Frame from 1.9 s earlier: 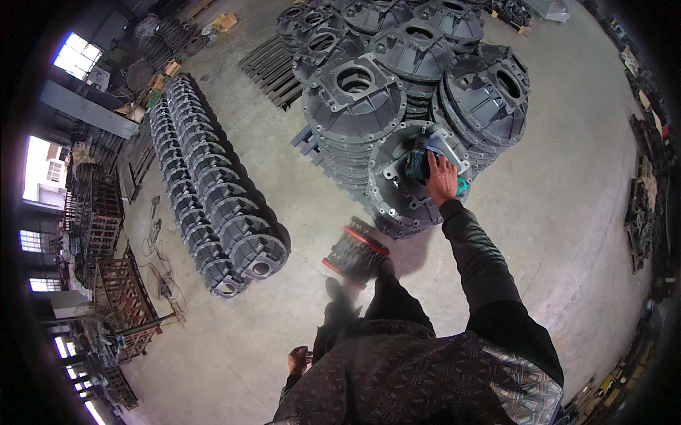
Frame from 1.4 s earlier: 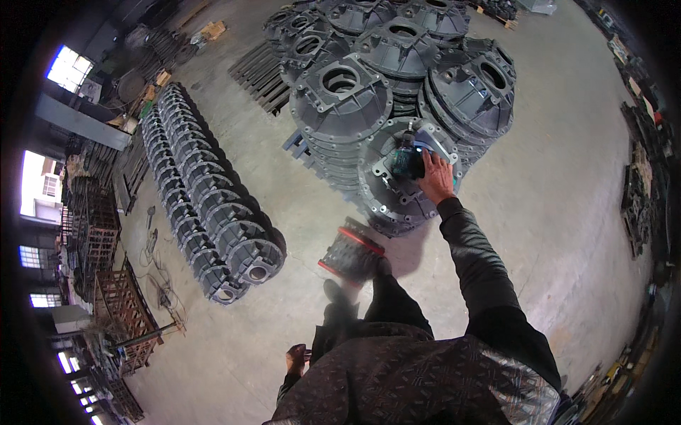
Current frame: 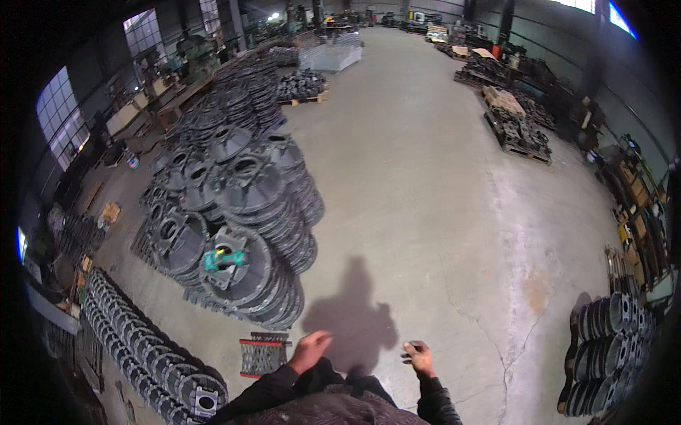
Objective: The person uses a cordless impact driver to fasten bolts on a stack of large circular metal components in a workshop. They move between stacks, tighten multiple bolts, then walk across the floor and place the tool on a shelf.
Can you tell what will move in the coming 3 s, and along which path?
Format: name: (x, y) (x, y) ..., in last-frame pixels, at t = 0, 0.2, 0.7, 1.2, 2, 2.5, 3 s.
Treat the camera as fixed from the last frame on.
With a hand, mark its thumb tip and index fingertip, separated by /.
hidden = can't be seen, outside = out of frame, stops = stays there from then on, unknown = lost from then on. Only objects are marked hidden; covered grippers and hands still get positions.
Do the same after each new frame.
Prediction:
left hand: (328, 343)/(328, 337) (435, 316)/(437, 303) (524, 281)/(525, 276) (454, 249)/(447, 251) (529, 200)/(527, 203) (542, 214)/(539, 215) (562, 198)/(560, 199)
right hand: (405, 344)/(406, 345) (422, 314)/(410, 312) (519, 283)/(500, 277) (605, 253)/(592, 241) (544, 309)/(542, 315) (587, 257)/(587, 260) (591, 255)/(590, 257)

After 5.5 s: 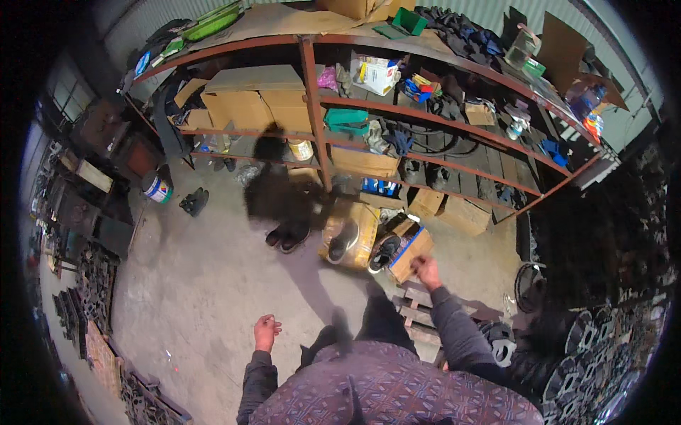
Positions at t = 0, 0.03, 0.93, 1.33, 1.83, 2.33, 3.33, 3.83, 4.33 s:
left hand: (271, 318)/(274, 318) (270, 319)/(273, 319) (339, 369)/(340, 372) (340, 282)/(320, 278) (339, 307)/(330, 304) (344, 318)/(335, 314) (355, 308)/(331, 301) stops
right hand: (410, 265)/(410, 268) (413, 250)/(413, 252) (397, 79)/(398, 71) (358, 202)/(353, 197) (336, 280)/(336, 280) (348, 304)/(344, 300) (344, 291)/(334, 286) (343, 288)/(335, 285) (344, 287)/(342, 284)

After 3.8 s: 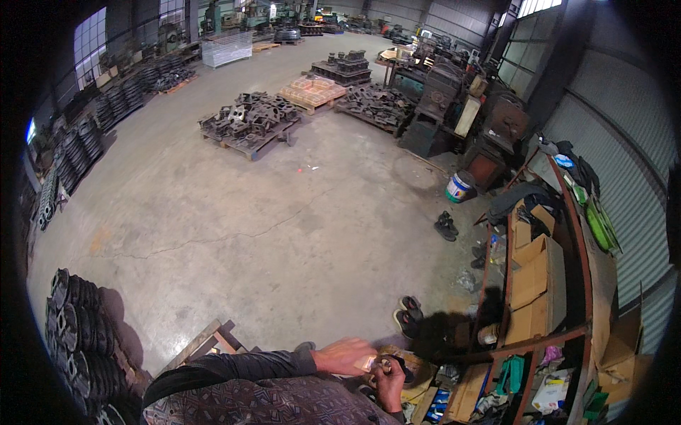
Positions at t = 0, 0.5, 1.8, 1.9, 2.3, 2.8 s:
small red and gold pack: (367, 363) (366, 364) (358, 364) (356, 364) stops
left hand: (365, 373)/(375, 354) (365, 374)/(376, 356) (358, 374)/(364, 357) (357, 375)/(363, 358) (354, 376)/(359, 361) (354, 378)/(356, 362)
right hand: (377, 367)/(381, 361) (376, 368)/(378, 366) (365, 369)/(368, 361) (363, 370)/(366, 362) (358, 370)/(360, 364) (354, 371)/(357, 364)

